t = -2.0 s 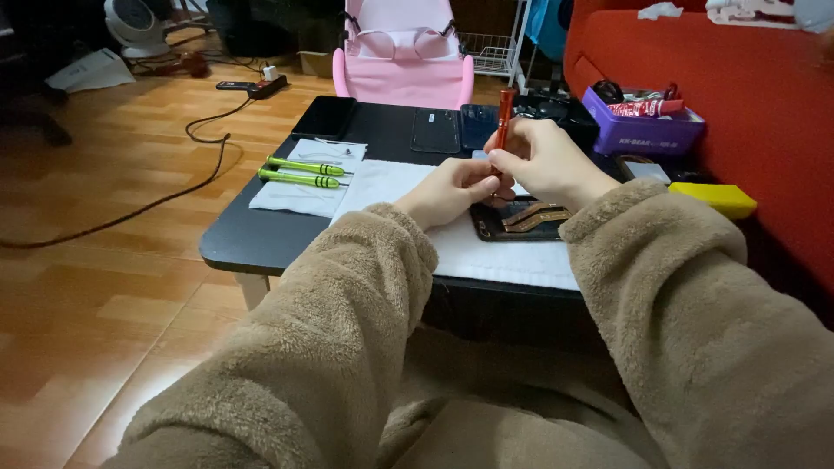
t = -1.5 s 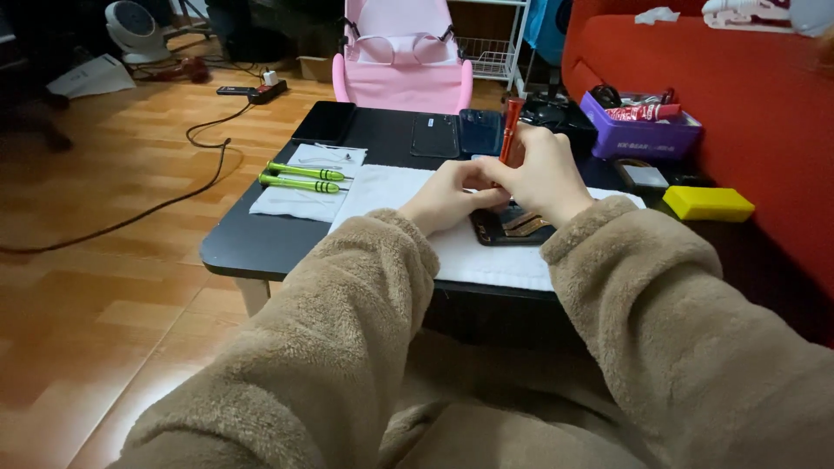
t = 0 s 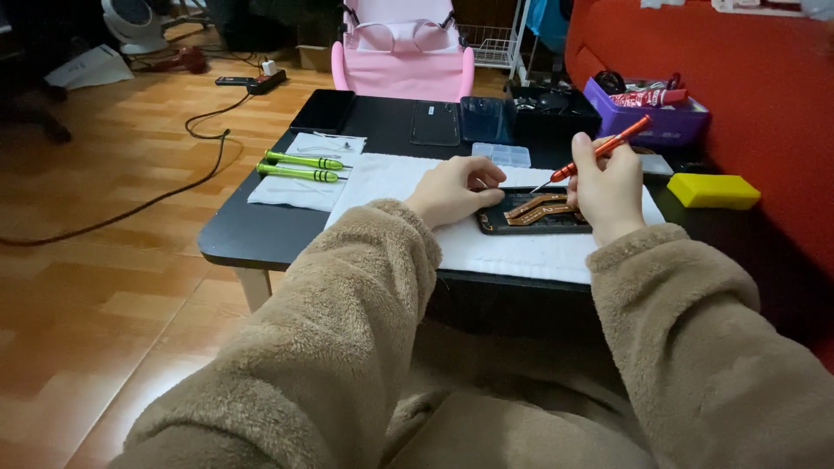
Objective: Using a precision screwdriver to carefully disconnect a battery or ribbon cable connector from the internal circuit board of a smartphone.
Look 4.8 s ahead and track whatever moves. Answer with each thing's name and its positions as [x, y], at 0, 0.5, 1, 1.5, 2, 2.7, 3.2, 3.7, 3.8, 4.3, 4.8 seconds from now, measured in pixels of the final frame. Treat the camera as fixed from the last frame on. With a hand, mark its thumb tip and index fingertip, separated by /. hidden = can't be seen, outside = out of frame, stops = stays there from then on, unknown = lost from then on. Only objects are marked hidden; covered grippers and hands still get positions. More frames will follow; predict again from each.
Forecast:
left hand: [501, 197]/[505, 180] [478, 199]/[514, 178] [477, 195]/[512, 177] [481, 190]/[508, 176] [486, 187]/[506, 174] [488, 187]/[505, 176] [489, 191]/[506, 177] [486, 192]/[506, 175] [485, 191]/[505, 176] [484, 190]/[502, 180] [480, 169]/[482, 159]

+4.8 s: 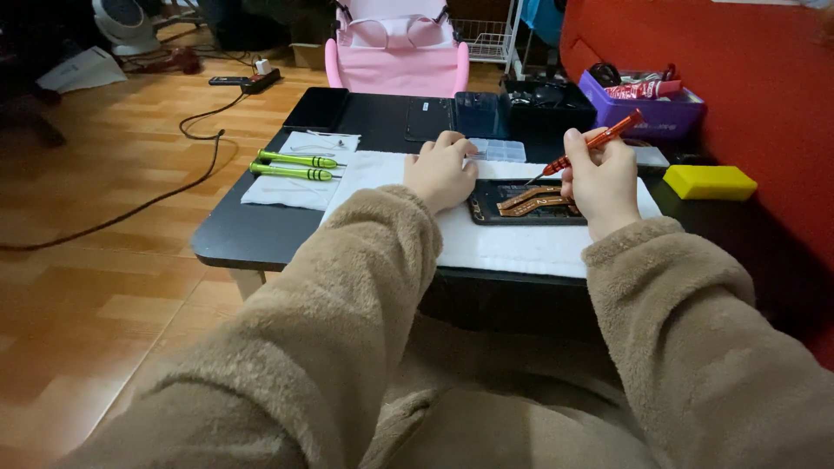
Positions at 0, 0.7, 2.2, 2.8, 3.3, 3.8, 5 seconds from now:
red precision screwdriver: [589, 145] [585, 149] [583, 149] [583, 148] [582, 149] [584, 148] [562, 146]
left hand: [474, 164]/[476, 155] [470, 158]/[478, 167] [469, 153]/[473, 149] [464, 157]/[471, 149] [470, 157]/[476, 150] [481, 152]/[485, 148] [494, 174]/[499, 162]
right hand: [569, 131]/[567, 146] [566, 134]/[563, 150] [562, 137]/[559, 152] [560, 138]/[558, 153] [562, 136]/[559, 152] [563, 133]/[563, 149] [543, 133]/[541, 146]

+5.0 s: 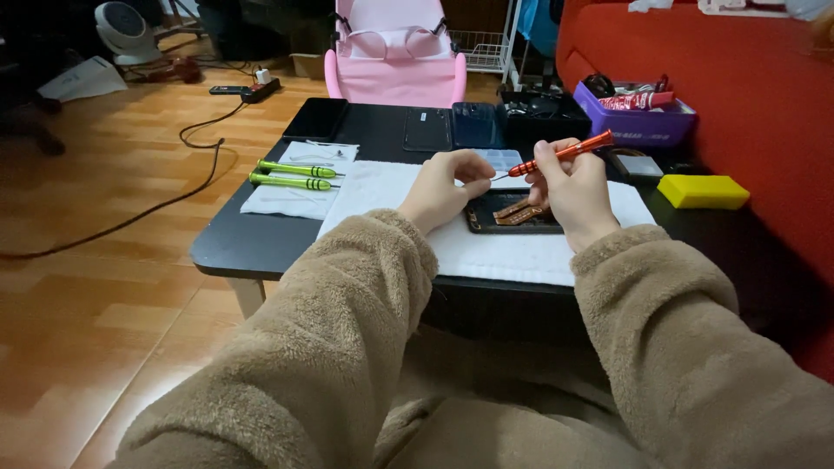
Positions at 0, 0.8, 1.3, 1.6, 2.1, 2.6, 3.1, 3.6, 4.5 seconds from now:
red precision screwdriver: [558, 156] [532, 128] [515, 134] [510, 133] [498, 138] [485, 142] [485, 139] [485, 141] [486, 147]
left hand: [491, 183]/[496, 172] [493, 184]/[502, 175] [457, 120]/[494, 165] [444, 115]/[493, 169] [433, 119]/[483, 176] [464, 142]/[485, 174] [489, 188]/[483, 173] [492, 180]/[494, 182] [492, 201]/[477, 191]
right hand: [539, 144]/[537, 156] [508, 128]/[517, 148] [498, 139]/[502, 149] [490, 141]/[496, 153] [477, 146]/[486, 156] [464, 155]/[477, 165] [454, 149]/[482, 168] [477, 154]/[479, 157] [456, 162]/[469, 171]

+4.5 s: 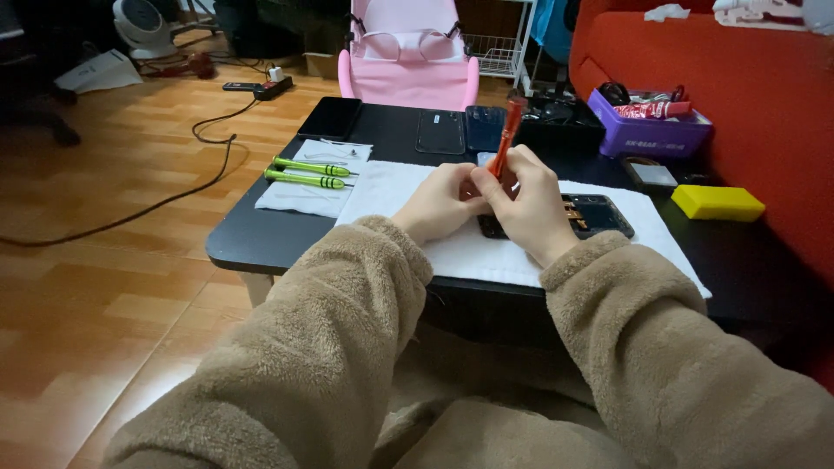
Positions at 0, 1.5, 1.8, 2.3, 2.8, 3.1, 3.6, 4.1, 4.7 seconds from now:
red precision screwdriver: [502, 152] [535, 147] stops
left hand: [505, 206]/[490, 196] [489, 211]/[504, 183] [490, 210]/[505, 186] [489, 211]/[506, 186] [484, 210]/[505, 185] stops
right hand: [471, 167]/[484, 176] [512, 146]/[508, 164] [511, 146]/[507, 162] [512, 146]/[509, 159] [515, 146]/[509, 162] stops

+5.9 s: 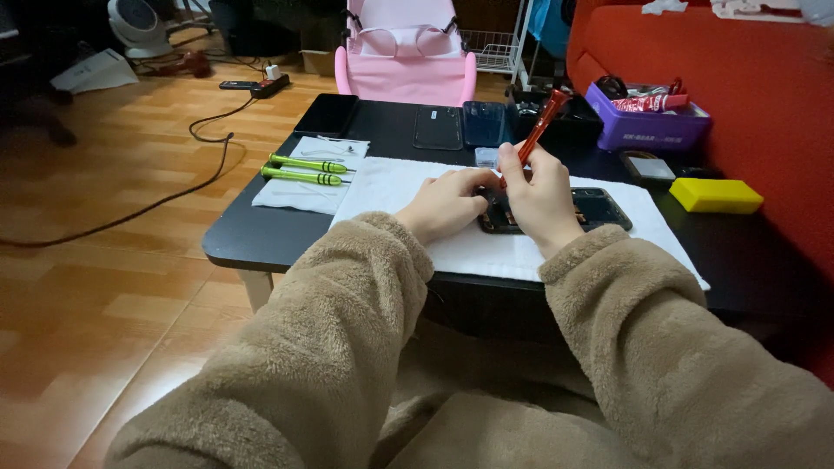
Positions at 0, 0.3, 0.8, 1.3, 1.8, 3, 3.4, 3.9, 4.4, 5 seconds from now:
red precision screwdriver: [529, 143] [528, 142] [525, 146] [518, 149] [517, 150] [517, 150] [496, 146] [499, 144] [490, 145] [500, 145]
left hand: [482, 206]/[505, 190] [477, 206]/[506, 188] [455, 186]/[498, 179] [462, 187]/[497, 182] [470, 188]/[495, 181] [483, 197]/[497, 186] [493, 200]/[490, 176] [495, 203]/[492, 183] [497, 203]/[496, 180] [506, 185]/[504, 176]
right hand: [505, 144]/[502, 167] [503, 143]/[501, 164] [496, 147]/[493, 167] [492, 151]/[490, 168] [490, 153]/[489, 169] [486, 157]/[488, 178] [455, 155]/[485, 190] [465, 152]/[497, 191] [483, 152]/[486, 155] [477, 152]/[493, 159]

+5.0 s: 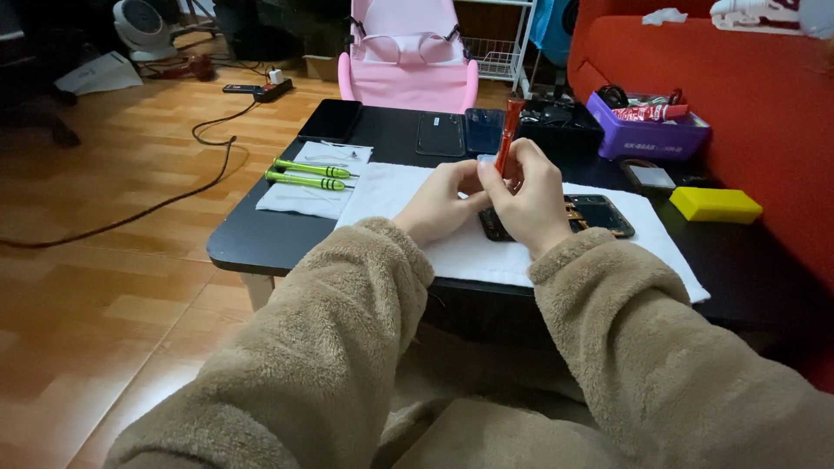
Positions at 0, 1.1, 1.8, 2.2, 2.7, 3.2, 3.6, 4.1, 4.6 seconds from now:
right hand: [480, 160]/[496, 167] [498, 153]/[501, 167] [508, 144]/[499, 163] [498, 151]/[510, 168] [502, 149]/[503, 166] [497, 155]/[507, 172] [501, 151]/[504, 171] [498, 152]/[508, 172] [496, 156]/[507, 171]

